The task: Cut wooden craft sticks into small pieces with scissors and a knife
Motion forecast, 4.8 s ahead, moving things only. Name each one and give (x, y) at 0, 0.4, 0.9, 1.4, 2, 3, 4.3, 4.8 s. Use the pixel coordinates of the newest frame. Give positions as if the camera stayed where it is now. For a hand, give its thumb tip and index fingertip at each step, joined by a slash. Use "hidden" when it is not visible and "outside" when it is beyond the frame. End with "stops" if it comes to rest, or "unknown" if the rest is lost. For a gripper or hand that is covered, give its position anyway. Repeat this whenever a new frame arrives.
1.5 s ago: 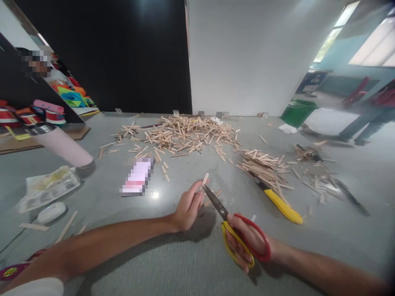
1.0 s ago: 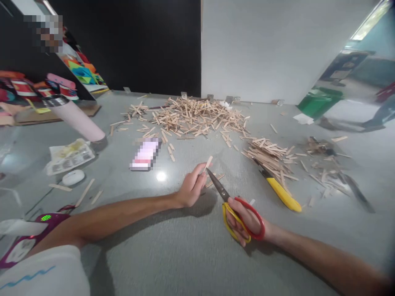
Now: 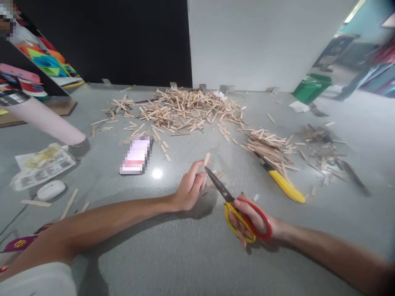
left hand: (204, 171)/(210, 164) (204, 172)/(210, 165) (205, 176)/(210, 167) (204, 177)/(211, 168) (197, 169)/(204, 171) (202, 175)/(211, 170) (203, 177)/(209, 166) (204, 179)/(210, 167)
right hand: (231, 198)/(236, 228) (229, 198)/(238, 229) (226, 202)/(237, 233) (228, 201)/(241, 232) (235, 203)/(238, 232) (228, 202)/(246, 233) (232, 208)/(245, 235) (229, 207)/(246, 235)

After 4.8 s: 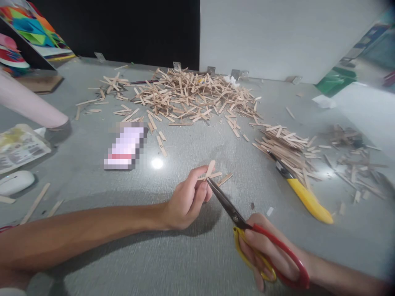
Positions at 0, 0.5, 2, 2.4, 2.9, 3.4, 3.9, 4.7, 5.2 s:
red and yellow handled scissors: (243, 225) (242, 229) (243, 218) (241, 221) (242, 219) (241, 220) (242, 220) (241, 216) (243, 219)
wooden craft stick: (209, 171) (209, 171) (209, 166) (212, 167) (213, 168) (214, 168) (213, 170) (207, 160) (214, 167)
left hand: (207, 186)/(216, 171) (210, 191)/(219, 168) (202, 172)/(213, 169) (205, 175)/(216, 167) (205, 178)/(216, 169) (207, 179)/(215, 173) (207, 182)/(215, 175) (206, 170)/(210, 164) (209, 181)/(214, 167)
right hand: (240, 230)/(259, 267) (235, 229)/(255, 265) (243, 215)/(253, 258) (239, 218)/(254, 262) (238, 219)/(258, 264) (237, 219)/(257, 262) (237, 221)/(256, 260) (239, 215)/(251, 254) (248, 225)/(249, 258)

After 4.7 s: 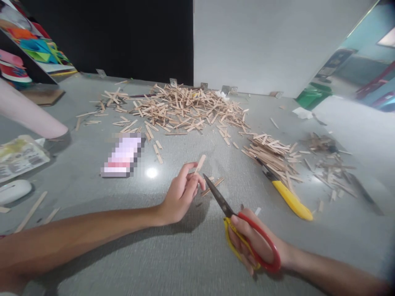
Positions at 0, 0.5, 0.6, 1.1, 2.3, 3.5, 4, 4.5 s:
red and yellow handled scissors: (231, 215) (232, 217) (232, 220) (235, 223) (237, 219) (239, 217) (239, 216) (233, 219)
wooden craft stick: (200, 165) (206, 171) (204, 173) (204, 176) (204, 167) (210, 173) (211, 175) (204, 167)
left hand: (199, 175)/(202, 169) (201, 184)/(205, 171) (201, 188)/(204, 171) (199, 190)/(200, 176) (195, 174)/(198, 175) (197, 180)/(205, 176) (195, 181)/(205, 177) (189, 173)/(199, 179)
right hand: (228, 214)/(241, 252) (236, 221)/(238, 255) (238, 227)/(240, 257) (245, 234)/(241, 252) (242, 220)/(245, 259) (242, 205)/(254, 253) (238, 206)/(253, 250) (233, 222)/(240, 253)

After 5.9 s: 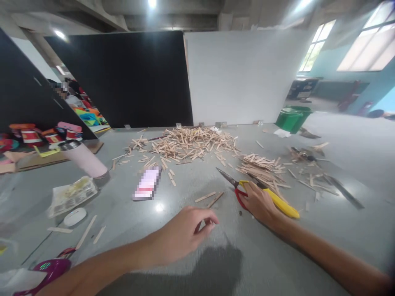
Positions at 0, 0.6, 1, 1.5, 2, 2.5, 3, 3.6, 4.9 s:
wooden craft stick: (213, 221) (220, 225) (220, 225) (211, 227) (216, 217) (195, 223) (195, 223) (208, 225) (216, 199)
wooden craft stick: (215, 201) (215, 201) (215, 201) (215, 201) (215, 201) (200, 206) (198, 201) (201, 182) (207, 190)
left hand: (212, 224)/(217, 228) (210, 234)/(210, 231) (202, 225)/(201, 220) (172, 182)/(178, 178) (207, 217)/(221, 211) (190, 246)/(201, 231) (196, 211)/(191, 213) (200, 189)/(200, 189) (211, 201)/(210, 195)
right hand: (241, 191)/(243, 191) (239, 191)/(243, 192) (242, 195)/(250, 201) (218, 218)/(226, 227) (216, 290)/(225, 293) outside outside (221, 231)/(224, 231) (230, 210)/(225, 216)

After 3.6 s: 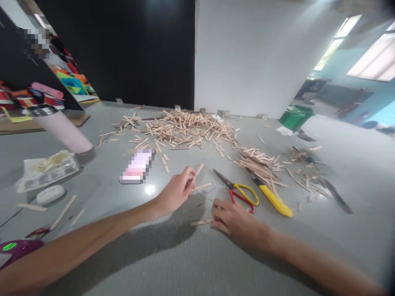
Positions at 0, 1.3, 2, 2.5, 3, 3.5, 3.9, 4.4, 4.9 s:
wooden craft stick: (203, 222) (215, 194) (216, 200) (217, 196) (214, 201) (218, 198) stops
wooden craft stick: (197, 173) (204, 181) (205, 184) (204, 183) (203, 183) (199, 178) (194, 175) stops
wooden craft stick: hidden hidden hidden hidden hidden (220, 150) (223, 161) (204, 183) (212, 180)
left hand: (195, 180)/(196, 180) (207, 194)/(205, 187) (207, 196)/(205, 190) (206, 196)/(207, 188) (205, 194)/(206, 192) (202, 189)/(203, 187) (199, 184)/(200, 180) (200, 185)/(201, 179) (199, 187)/(198, 174)
right hand: (213, 224)/(215, 225) (225, 205)/(219, 210) (213, 201)/(216, 203) (214, 200)/(218, 200) (212, 198)/(218, 206) (220, 154)/(222, 152) (220, 163)/(219, 167) (216, 187)/(212, 189) (218, 185)/(219, 188)

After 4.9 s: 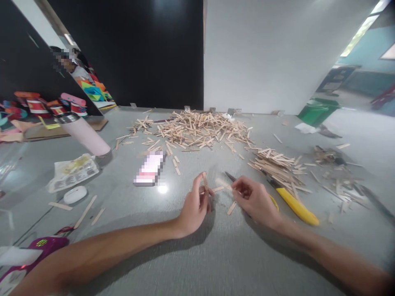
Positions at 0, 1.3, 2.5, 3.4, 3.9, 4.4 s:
red and yellow handled scissors: (235, 180) (235, 180) (253, 191) (239, 222) (239, 217) (235, 206)
wooden craft stick: (205, 181) (217, 191) (205, 161) (223, 186) (220, 186) hidden
wooden craft stick: (224, 184) (222, 202) (219, 166) (234, 199) (234, 190) (230, 181)
left hand: (210, 191)/(209, 177) (221, 193)/(219, 214) (209, 172)/(209, 195) (230, 203)/(223, 237) (229, 197)/(210, 226) (226, 184)/(212, 208)
right hand: (231, 190)/(232, 193) (232, 213)/(221, 209) (239, 221)/(244, 207) (250, 282)/(219, 227) (232, 229)/(232, 242) (231, 216)/(233, 235)

